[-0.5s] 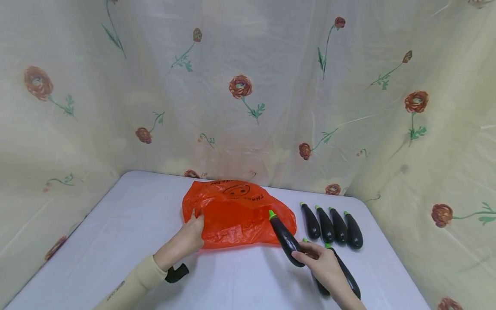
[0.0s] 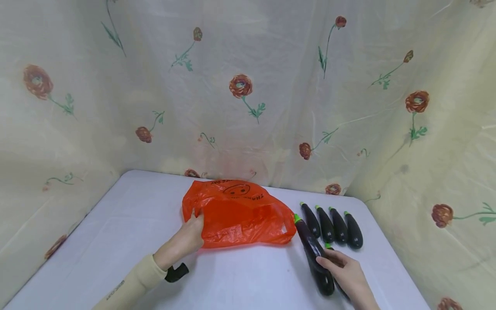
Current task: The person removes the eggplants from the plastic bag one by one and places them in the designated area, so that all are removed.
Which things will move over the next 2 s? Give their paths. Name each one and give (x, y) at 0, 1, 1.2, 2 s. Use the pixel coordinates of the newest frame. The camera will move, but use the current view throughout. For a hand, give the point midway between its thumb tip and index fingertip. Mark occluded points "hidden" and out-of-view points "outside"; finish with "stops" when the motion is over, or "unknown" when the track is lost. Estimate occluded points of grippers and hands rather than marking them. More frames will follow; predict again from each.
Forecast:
dark purple eggplant: (312, 245) (359, 263) (361, 268) (363, 278)
right hand: (320, 246) (365, 264) (367, 269) (365, 278)

